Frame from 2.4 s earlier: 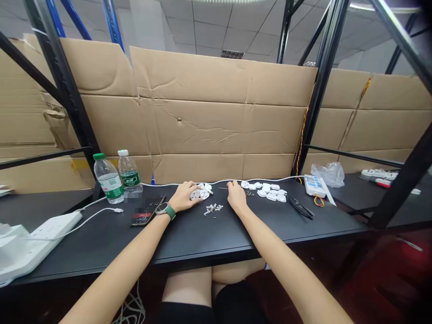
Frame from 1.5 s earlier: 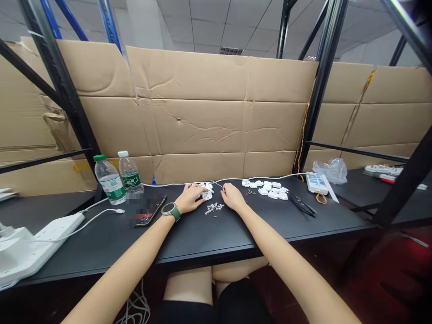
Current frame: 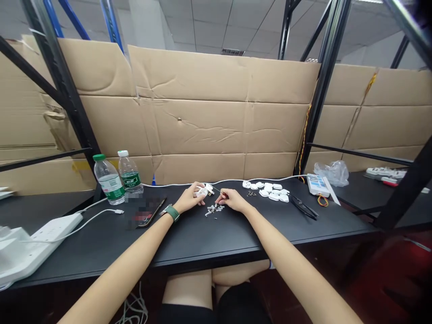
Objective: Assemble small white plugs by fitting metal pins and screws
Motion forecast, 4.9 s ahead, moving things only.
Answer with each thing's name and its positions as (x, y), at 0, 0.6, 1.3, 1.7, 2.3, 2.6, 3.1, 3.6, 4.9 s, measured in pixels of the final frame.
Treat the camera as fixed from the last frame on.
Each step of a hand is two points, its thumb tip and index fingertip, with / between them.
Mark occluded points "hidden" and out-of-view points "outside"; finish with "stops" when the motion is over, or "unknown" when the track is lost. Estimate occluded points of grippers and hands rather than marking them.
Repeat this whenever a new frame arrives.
small white plug housing: (201, 193) (200, 192) (208, 195) (209, 196) (210, 195) (211, 197) (208, 194) (205, 193) (209, 196)
left hand: (207, 194)/(206, 189) (208, 195)/(206, 190) (213, 199)/(215, 188) (216, 199)/(220, 192) (215, 195)/(220, 191) (214, 194)/(221, 191) (211, 191)/(216, 190) (209, 190)/(213, 189) (213, 194)/(218, 193)
right hand: (220, 204)/(226, 198) (219, 202)/(225, 199) (215, 195)/(224, 193) (214, 195)/(222, 193) (214, 193)/(223, 192) (213, 193)/(222, 193) (216, 196)/(223, 195) (222, 203)/(223, 200) (214, 194)/(222, 194)

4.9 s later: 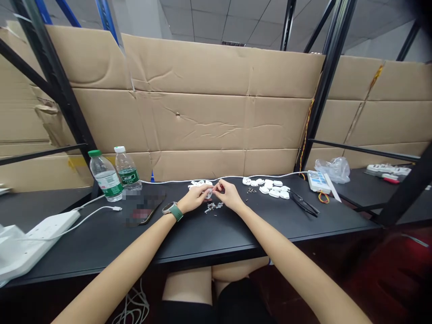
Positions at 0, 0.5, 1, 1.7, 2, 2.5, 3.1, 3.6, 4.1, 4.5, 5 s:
small white plug housing: (209, 193) (210, 194) (210, 194) (209, 195) (210, 194) (210, 194) (210, 195) (208, 192) (202, 188) stops
left hand: (213, 191)/(218, 190) (213, 192)/(219, 191) (213, 191)/(219, 190) (213, 190)/(218, 188) (213, 191)/(218, 192) (213, 190)/(217, 187) (214, 190)/(218, 186) (214, 193)/(217, 189) (208, 186)/(209, 185) (203, 185)/(203, 185) (204, 185)/(205, 186)
right hand: (214, 192)/(222, 191) (214, 191)/(221, 191) (215, 190)/(221, 192) (214, 190)/(215, 194) (215, 189)/(215, 193) (214, 190)/(214, 194) (214, 189)/(214, 193) (214, 188)/(216, 192) (221, 186)/(217, 180) (216, 190)/(213, 190) (216, 190)/(213, 190)

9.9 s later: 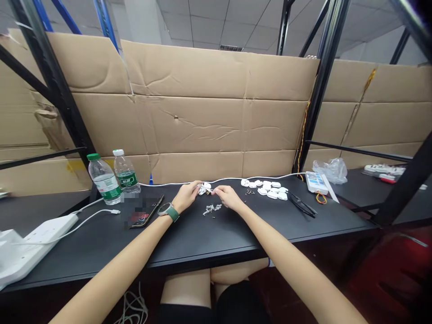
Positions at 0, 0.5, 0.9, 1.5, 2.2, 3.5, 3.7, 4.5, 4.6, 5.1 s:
small white plug housing: (198, 188) (196, 188) (199, 189) (200, 190) (206, 194) stops
left hand: (200, 186)/(203, 184) (198, 185)/(201, 185) (201, 187)/(205, 185) (202, 192)/(207, 187) (210, 199)/(214, 190) (211, 200)/(217, 191) (211, 200)/(216, 192) (211, 200)/(215, 195) (211, 200)/(214, 196) (211, 200)/(212, 198)
right hand: (216, 190)/(212, 196) (216, 200)/(220, 197) (215, 203)/(217, 200) (218, 200)/(217, 198) (213, 194)/(220, 193) stops

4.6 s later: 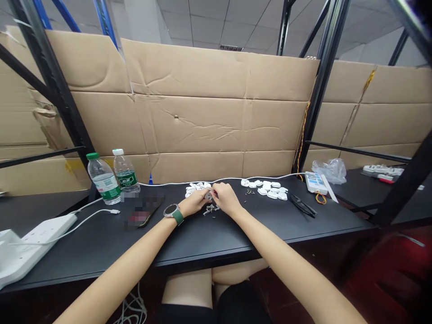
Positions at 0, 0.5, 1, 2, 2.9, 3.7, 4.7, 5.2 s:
small white plug housing: (209, 196) (208, 195) (209, 195) (208, 194) (209, 194) (202, 191) stops
left hand: (212, 200)/(215, 196) (212, 200)/(212, 198) (212, 199)/(213, 199) (213, 199)/(213, 197) (212, 200)/(216, 186) (204, 195)/(205, 186) stops
right hand: (213, 192)/(214, 194) (214, 192)/(212, 193) (212, 192)/(212, 193) (211, 192)/(212, 192) (212, 190)/(213, 191) (223, 191)/(219, 191) (224, 193)/(218, 191) (220, 191)/(217, 191)

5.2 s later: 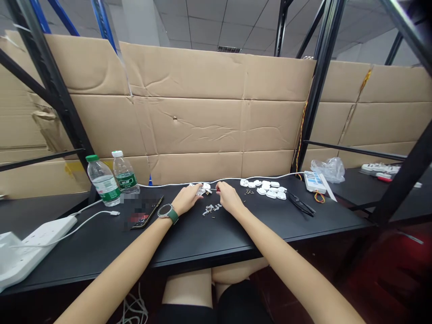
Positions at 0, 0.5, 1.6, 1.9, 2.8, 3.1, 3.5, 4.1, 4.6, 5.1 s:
small white plug housing: (200, 192) (200, 192) (201, 192) (201, 193) (176, 187) hidden hidden hidden (175, 190) (175, 190)
small white plug housing: hidden hidden hidden hidden (189, 195) (189, 195) (189, 195) (191, 194) (194, 193) (199, 193)
left hand: (201, 196)/(204, 187) (202, 197)/(205, 188) (203, 197)/(207, 187) (203, 197)/(206, 187) (181, 188)/(176, 183) (182, 188)/(178, 185) (189, 189)/(185, 191) (195, 195)/(192, 193) (201, 192)/(198, 193) (203, 191)/(202, 189)
right hand: (219, 192)/(216, 191) (218, 192)/(216, 193) (215, 190)/(216, 194) (216, 191)/(215, 195) (217, 189)/(216, 194) (216, 189)/(216, 194) (216, 189)/(217, 194) (224, 201)/(224, 197) (222, 204)/(224, 199) (222, 204)/(222, 200)

